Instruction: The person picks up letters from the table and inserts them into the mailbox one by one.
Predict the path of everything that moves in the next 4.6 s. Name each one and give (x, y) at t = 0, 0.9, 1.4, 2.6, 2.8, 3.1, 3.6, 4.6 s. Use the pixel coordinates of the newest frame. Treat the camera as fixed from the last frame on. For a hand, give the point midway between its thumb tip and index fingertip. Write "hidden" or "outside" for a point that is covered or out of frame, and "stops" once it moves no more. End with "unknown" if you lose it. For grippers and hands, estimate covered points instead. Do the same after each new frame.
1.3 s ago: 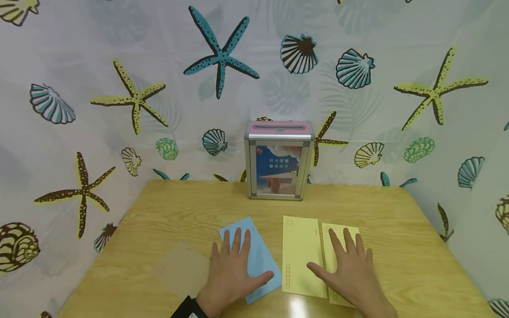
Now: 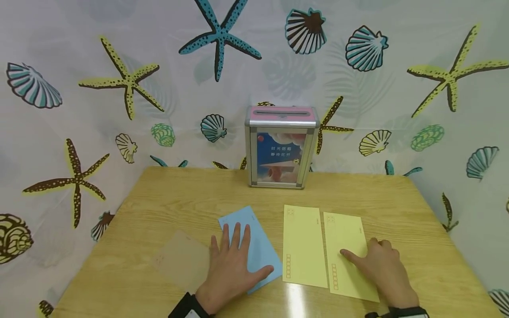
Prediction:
yellow envelope: (349, 254) (348, 256) (343, 258) (293, 176) (293, 151) (295, 97) (289, 71) (290, 85)
left hand: (261, 241) (261, 241) (259, 241) (272, 207) (268, 187) (270, 140) (269, 102) (269, 108)
right hand: (353, 242) (351, 254) (352, 249) (313, 183) (313, 162) (313, 109) (307, 82) (305, 89)

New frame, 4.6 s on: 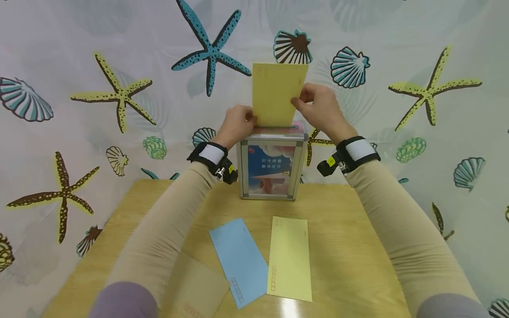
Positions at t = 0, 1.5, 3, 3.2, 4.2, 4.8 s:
yellow envelope: (278, 99) (273, 118) hidden hidden hidden hidden
left hand: (259, 120) (261, 111) (245, 218) (249, 232) (265, 237) (279, 255)
right hand: (293, 102) (289, 113) (312, 216) (307, 228) (298, 233) (299, 244)

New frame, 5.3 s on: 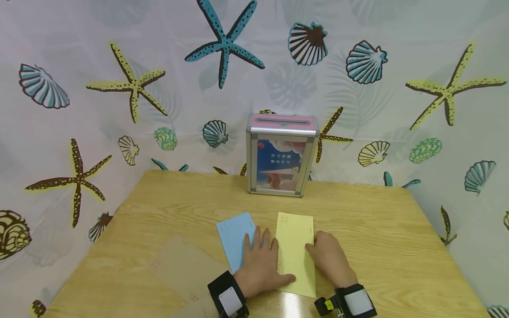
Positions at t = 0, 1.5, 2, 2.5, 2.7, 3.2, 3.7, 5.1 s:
yellow envelope: (295, 253) (285, 212) (287, 163) (292, 105) (294, 94) (298, 87) (290, 77) (290, 93)
left hand: (285, 252) (267, 232) (265, 187) (268, 131) (267, 118) (272, 104) (272, 110) (271, 106)
right hand: (310, 240) (307, 193) (313, 150) (323, 98) (324, 89) (324, 72) (316, 87) (306, 115)

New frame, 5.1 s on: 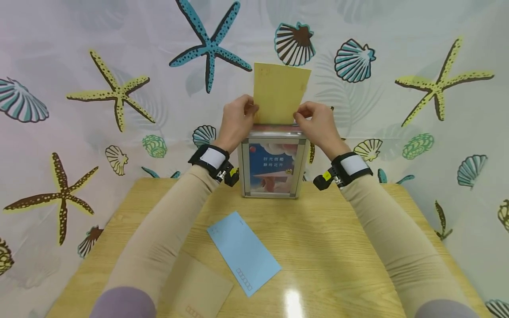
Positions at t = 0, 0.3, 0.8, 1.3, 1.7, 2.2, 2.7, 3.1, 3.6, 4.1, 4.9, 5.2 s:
yellow envelope: (278, 95) (277, 104) (276, 110) (277, 113) (277, 116) hidden hidden hidden hidden hidden hidden hidden
left hand: (260, 108) (259, 116) (258, 115) (258, 113) (260, 118) (251, 144) (245, 191) (250, 215) unknown
right hand: (296, 117) (295, 111) (293, 116) (297, 116) (299, 114) (303, 139) (298, 180) (280, 210) (282, 230) (274, 247) (269, 253) (271, 249)

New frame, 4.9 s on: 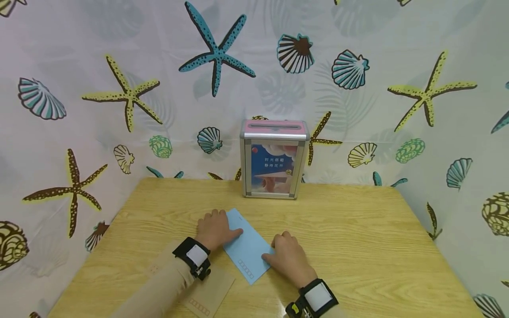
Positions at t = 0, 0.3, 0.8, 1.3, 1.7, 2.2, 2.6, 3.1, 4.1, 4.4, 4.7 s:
light blue envelope: (247, 246) (248, 243) (255, 239) (263, 224) (269, 209) (268, 210) (269, 207) (266, 201) (289, 109) (293, 82) (287, 88)
left hand: (234, 221) (236, 210) (245, 200) (246, 191) (255, 214) (255, 215) (255, 214) (253, 221) (259, 140) (262, 109) (262, 108)
right hand: (269, 249) (271, 246) (276, 248) (283, 236) (285, 227) (284, 224) (285, 207) (284, 197) (312, 117) (317, 88) (308, 90)

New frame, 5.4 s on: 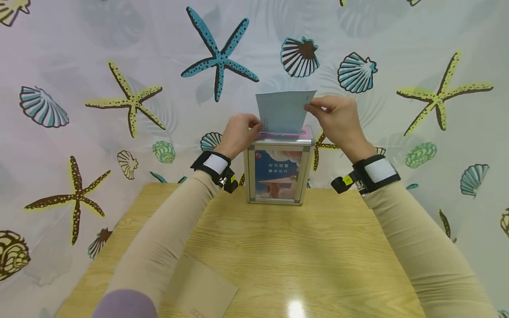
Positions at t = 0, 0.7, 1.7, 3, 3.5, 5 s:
left hand: (263, 127) (262, 127) (266, 123) (238, 190) (233, 226) (185, 262)
right hand: (304, 108) (303, 111) (305, 116) (298, 193) (311, 219) (307, 252)

